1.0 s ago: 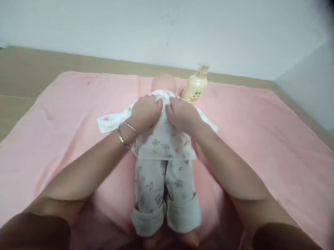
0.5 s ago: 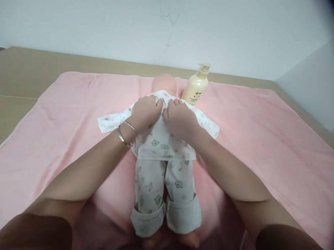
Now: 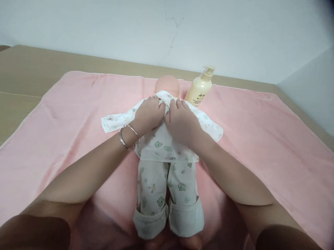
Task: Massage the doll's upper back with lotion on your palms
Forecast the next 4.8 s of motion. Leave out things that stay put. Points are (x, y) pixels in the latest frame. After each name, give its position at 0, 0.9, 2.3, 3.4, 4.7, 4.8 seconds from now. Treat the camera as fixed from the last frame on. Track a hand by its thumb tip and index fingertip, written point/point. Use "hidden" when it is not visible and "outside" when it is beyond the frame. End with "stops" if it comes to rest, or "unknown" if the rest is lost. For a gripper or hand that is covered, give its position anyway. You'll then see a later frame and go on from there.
left hand: (161, 105)/(161, 110) (165, 111)/(171, 111) (162, 102)/(162, 109) (159, 100)/(164, 100) (175, 36)/(190, 48) (186, 23)/(204, 48)
right hand: (170, 110)/(170, 103) (170, 106)/(170, 102) (169, 107)/(169, 104) (168, 108)/(162, 102) (205, 80)/(210, 49) (200, 83)/(201, 60)

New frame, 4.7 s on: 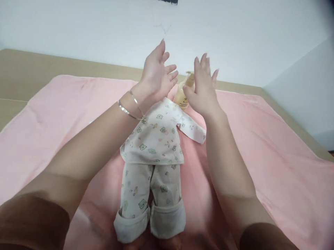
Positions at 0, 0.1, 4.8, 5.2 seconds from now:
left hand: (156, 45)/(173, 56) (166, 34)/(187, 56) unknown
right hand: (187, 86)/(189, 57) (184, 89)/(184, 67) unknown

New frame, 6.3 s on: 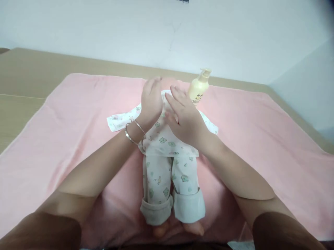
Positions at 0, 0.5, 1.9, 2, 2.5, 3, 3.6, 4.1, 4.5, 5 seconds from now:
left hand: (156, 80)/(166, 83) (159, 99)/(162, 94) (159, 101)/(164, 98) (163, 103)/(168, 104) (166, 104)/(164, 107) (165, 108)/(165, 113) (168, 110)/(169, 114) (164, 101)/(161, 109) stops
right hand: (167, 113)/(157, 95) (172, 105)/(175, 99) (166, 110)/(163, 99) (169, 105)/(169, 96) (172, 107)/(173, 104) (172, 106)/(172, 100) (172, 104)/(171, 102) (173, 109)/(173, 114) (171, 106)/(173, 97) (171, 105)/(173, 97)

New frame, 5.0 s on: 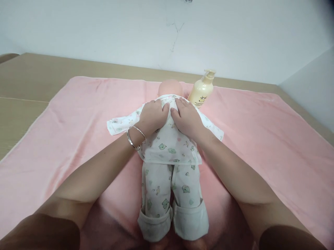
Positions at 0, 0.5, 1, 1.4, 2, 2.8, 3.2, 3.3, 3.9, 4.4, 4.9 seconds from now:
left hand: (165, 105)/(163, 110) (167, 114)/(165, 111) (166, 103)/(162, 112) (165, 108)/(161, 114) (165, 104)/(163, 111) (165, 105)/(163, 111) (168, 111)/(167, 109) (167, 109)/(166, 111) (169, 113)/(165, 112) (163, 105)/(165, 109) (163, 105)/(166, 106)
right hand: (173, 108)/(175, 99) (172, 108)/(174, 100) (170, 115)/(173, 103) (171, 108)/(175, 100) (171, 113)/(175, 105) (171, 109)/(174, 100) (173, 108)/(175, 98) (173, 108)/(175, 101) (174, 107)/(176, 106) (174, 109)/(175, 112) (173, 109)/(174, 96)

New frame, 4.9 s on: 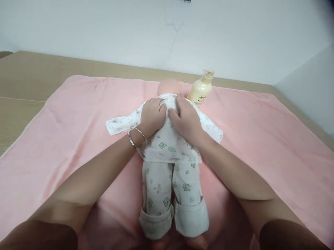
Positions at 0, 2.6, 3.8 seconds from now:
left hand: (162, 104)/(166, 105) (194, 51)/(191, 59) (111, 25)/(144, 29)
right hand: (173, 109)/(173, 95) (198, 81)/(201, 63) (191, 86)/(198, 68)

